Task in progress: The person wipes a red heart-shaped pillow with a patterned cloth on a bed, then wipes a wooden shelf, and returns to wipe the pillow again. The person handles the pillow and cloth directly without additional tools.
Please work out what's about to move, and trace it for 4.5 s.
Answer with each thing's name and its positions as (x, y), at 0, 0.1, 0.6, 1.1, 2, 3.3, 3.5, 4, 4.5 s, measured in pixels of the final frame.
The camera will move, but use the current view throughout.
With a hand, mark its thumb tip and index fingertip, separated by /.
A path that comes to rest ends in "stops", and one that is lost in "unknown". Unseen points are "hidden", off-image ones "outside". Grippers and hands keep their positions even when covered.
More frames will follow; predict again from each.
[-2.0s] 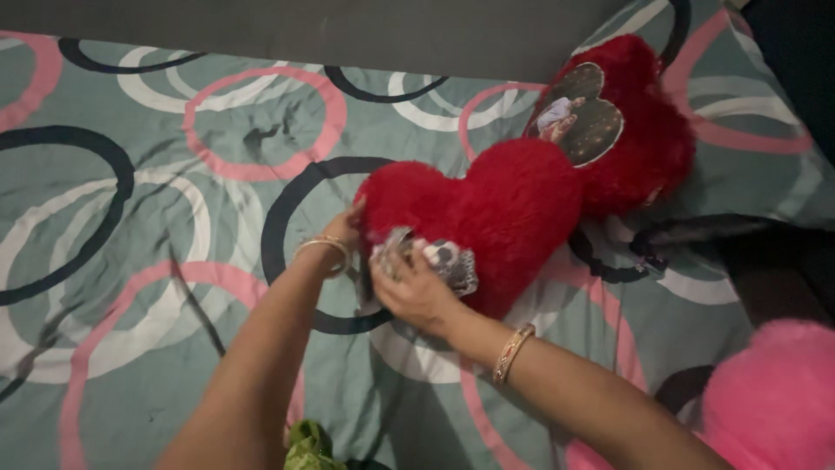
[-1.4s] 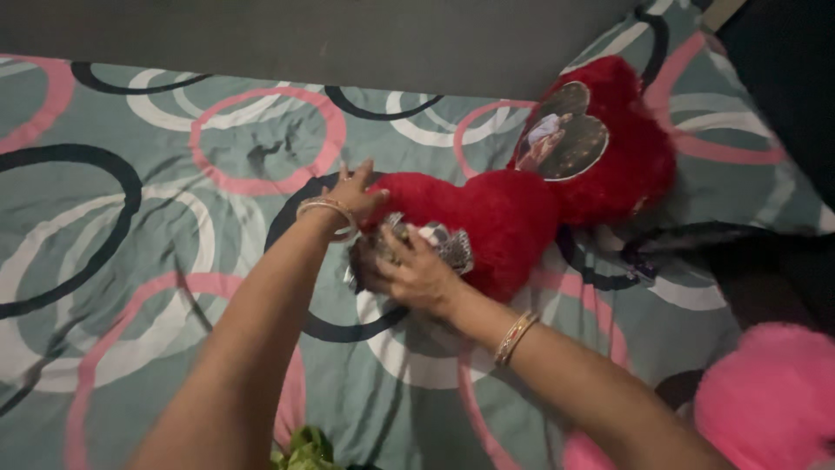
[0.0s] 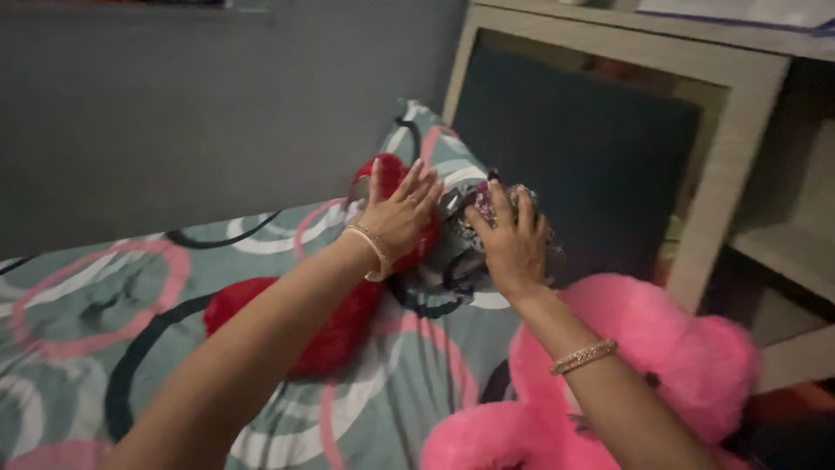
patterned cloth: (498, 222) (520, 216) (707, 198) outside (830, 248) (821, 263) (827, 257) outside outside
left hand: (415, 231)/(438, 182) (451, 220)/(470, 175) (588, 202)/(619, 160) (704, 225)/(742, 187) (758, 247)/(794, 201) (731, 252)/(778, 199) (736, 257)/(783, 201) (732, 265)/(779, 201) (735, 268)/(789, 204)
right hand: (485, 226)/(469, 210) (513, 223)/(493, 205) (691, 238)/(670, 188) (799, 233)/(796, 209) (752, 223)/(784, 204) (752, 255)/(755, 244) (756, 236)/(775, 216) (794, 268)/(791, 259) outside

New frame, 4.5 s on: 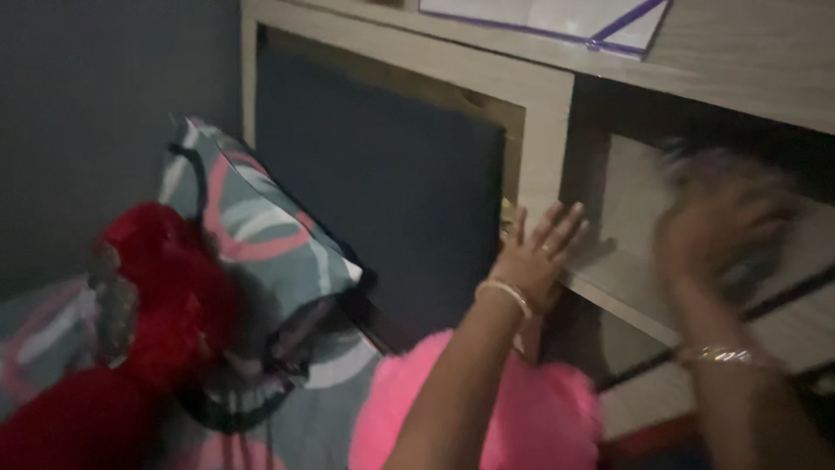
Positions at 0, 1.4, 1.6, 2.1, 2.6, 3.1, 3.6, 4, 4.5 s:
patterned cloth: (724, 202) (651, 199) (731, 202) (644, 248) (528, 263) (532, 122) (530, 210) (616, 238) outside
left hand: (550, 294)/(584, 224) (549, 293)/(579, 219) (552, 288)/(579, 219) (518, 303)/(549, 230) (450, 283)/(446, 226) (470, 283)/(460, 223) (433, 279)/(436, 220) (467, 290)/(470, 218) (585, 312)/(619, 252)
right hand: (690, 194)/(738, 164) (619, 227)/(600, 200) (679, 202)/(690, 170) (625, 251)/(657, 226) (500, 287)/(489, 256) (493, 145)/(493, 128) (502, 234)/(496, 209) (575, 242)/(581, 210) (789, 289)/(780, 248)

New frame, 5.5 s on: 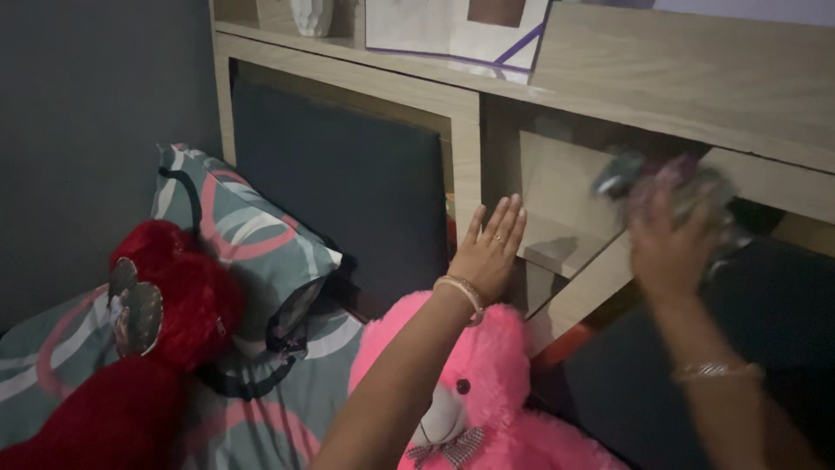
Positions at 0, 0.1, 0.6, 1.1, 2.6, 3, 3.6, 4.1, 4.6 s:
patterned cloth: (668, 198) (635, 228) (606, 254) (518, 272) (426, 251) (309, 255) (227, 347) (208, 378) (223, 392)
left hand: (508, 255)/(522, 210) (512, 258)/(523, 211) (476, 279)/(481, 230) (444, 273)/(452, 233) (304, 279)/(310, 226) (171, 293)/(186, 241) (80, 411)/(77, 355) (41, 446)/(1, 412) outside
right hand: (640, 224)/(636, 203) (609, 257)/(606, 241) (588, 278)/(579, 255) (497, 299)/(484, 281) (400, 259)/(409, 231) (287, 270)/(286, 257) (211, 361)/(201, 354) (162, 388)/(151, 360) (77, 443)/(46, 379)

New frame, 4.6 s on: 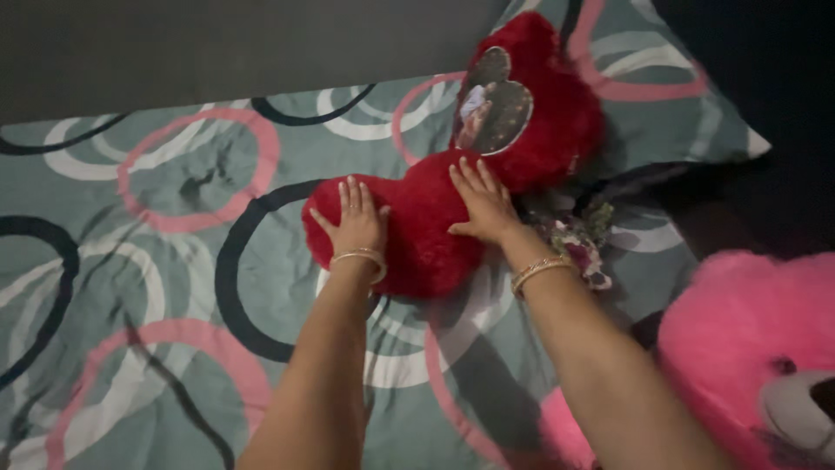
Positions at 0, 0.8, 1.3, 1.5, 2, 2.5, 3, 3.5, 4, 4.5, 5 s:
plain red heart-shaped pillow: (411, 228) (404, 227) (422, 213) (448, 194) (613, 164) outside outside hidden outside hidden outside
left hand: (391, 210)/(360, 184) (374, 225)/(378, 203) (391, 186)/(396, 161) (411, 165)/(416, 136) (532, 109)/(559, 73) (831, 92)/outside outside outside outside outside outside
right hand: (452, 234)/(453, 165) (456, 222)/(449, 212) (487, 181)/(483, 181) (516, 170)/(513, 168) (701, 138)/(695, 133) outside outside outside outside outside outside

